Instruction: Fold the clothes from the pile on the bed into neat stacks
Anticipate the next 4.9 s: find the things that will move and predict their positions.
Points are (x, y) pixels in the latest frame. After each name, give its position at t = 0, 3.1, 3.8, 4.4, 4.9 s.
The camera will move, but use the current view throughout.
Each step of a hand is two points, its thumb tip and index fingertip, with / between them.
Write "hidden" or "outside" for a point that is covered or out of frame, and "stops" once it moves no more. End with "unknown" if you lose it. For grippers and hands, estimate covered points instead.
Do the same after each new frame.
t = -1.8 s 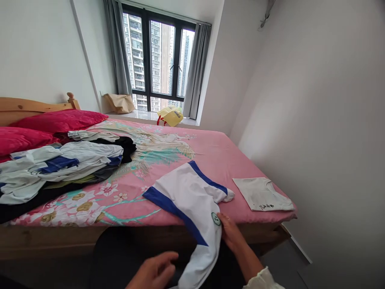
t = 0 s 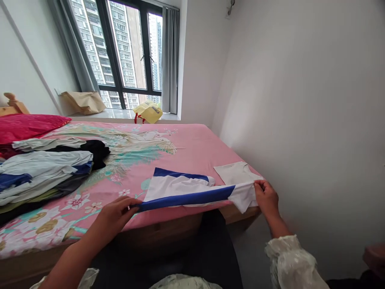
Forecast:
white and blue polo shirt: (183, 190) (160, 119) (161, 187) (159, 207) (168, 229)
right hand: (256, 184)/(255, 183) (240, 93)/(240, 92) (206, 208)/(199, 203) (212, 232)/(204, 229) unknown

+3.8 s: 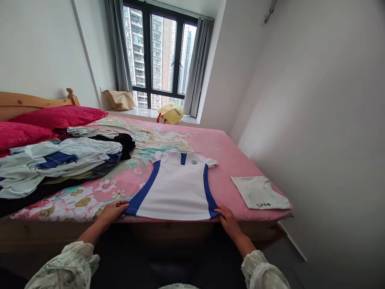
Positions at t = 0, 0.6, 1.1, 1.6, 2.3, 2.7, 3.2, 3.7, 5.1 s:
white and blue polo shirt: (179, 186) (175, 205) (182, 230) (175, 221) (183, 217) (180, 209) (181, 207) (183, 205) (185, 219)
left hand: (130, 204)/(129, 203) (119, 228)/(115, 227) (110, 272)/(112, 269) unknown
right hand: (221, 217)/(214, 211) (226, 245)/(218, 239) unknown

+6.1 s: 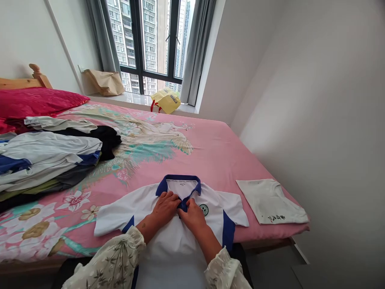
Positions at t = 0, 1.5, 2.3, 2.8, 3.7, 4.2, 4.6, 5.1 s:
white and blue polo shirt: (173, 250) (178, 253) (175, 250) (175, 249) (176, 252) (176, 249) (174, 241) (174, 237)
left hand: (177, 205)/(181, 204) (180, 203)/(179, 201) (182, 205)/(181, 200) (181, 202)/(177, 199) (181, 204)/(181, 198) (177, 198)/(181, 193) (179, 189)/(186, 186) (177, 190)/(184, 182)
right hand: (182, 210)/(186, 205) (185, 205)/(184, 205) (182, 206)/(182, 206) (184, 206)/(183, 205) (183, 204)/(184, 208) (184, 197)/(186, 199) (188, 194)/(187, 196) (183, 192)/(181, 195)

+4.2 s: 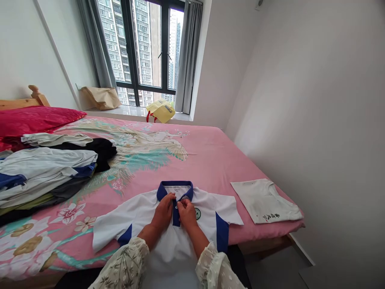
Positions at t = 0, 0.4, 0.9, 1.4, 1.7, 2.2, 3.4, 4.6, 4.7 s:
white and blue polo shirt: (171, 255) (169, 248) (169, 246) (166, 247) (167, 248) (167, 248) (165, 248) (169, 247) (169, 247)
left hand: (171, 203)/(175, 198) (173, 195)/(180, 190) (171, 195)/(179, 187) (174, 197)/(177, 192) (176, 196)/(174, 194) (172, 200)/(175, 193) stops
right hand: (178, 201)/(180, 203) (182, 199)/(182, 200) (177, 197)/(176, 200) (178, 198)/(176, 198) (178, 199)/(177, 199) (178, 199)/(175, 197) (176, 204)/(173, 197) (175, 201)/(177, 206) (176, 202)/(178, 206)

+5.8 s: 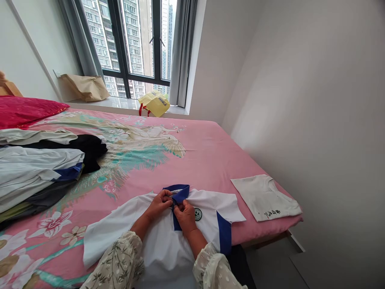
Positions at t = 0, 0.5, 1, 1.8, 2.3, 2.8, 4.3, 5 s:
white and blue polo shirt: (170, 254) (170, 254) (170, 255) (171, 252) (172, 241) (173, 247) (178, 222) (177, 222)
left hand: (175, 202)/(171, 196) (174, 203)/(171, 195) (174, 203)/(172, 196) (174, 207)/(175, 197) (129, 205)/(131, 195) (117, 207)/(115, 204) (161, 175)/(161, 171) (162, 183)/(167, 181)
right hand: (176, 206)/(178, 209) (177, 207)/(178, 211) (176, 206)/(177, 210) (176, 200)/(177, 201) (232, 200)/(232, 194) (241, 195)/(237, 193) (201, 175)/(198, 171) (190, 179)/(188, 179)

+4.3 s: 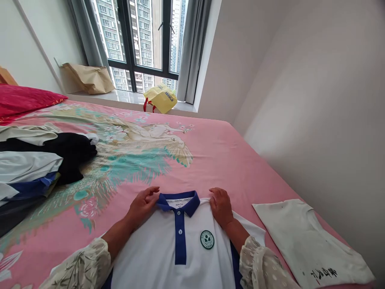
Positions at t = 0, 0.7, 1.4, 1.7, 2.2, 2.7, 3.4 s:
white and blue polo shirt: (177, 271) (177, 272) (179, 287) outside (176, 273) (176, 284) outside
left hand: (158, 196)/(159, 188) (158, 212)/(166, 207) (114, 229)/(109, 232) (127, 226)/(121, 227) (135, 190)/(137, 187) (86, 252)/(78, 249) outside
right hand: (215, 198)/(210, 191) (199, 205)/(195, 205) (218, 208)/(219, 208) (226, 208)/(229, 214) (228, 199)/(229, 200) (249, 222)/(251, 223) outside

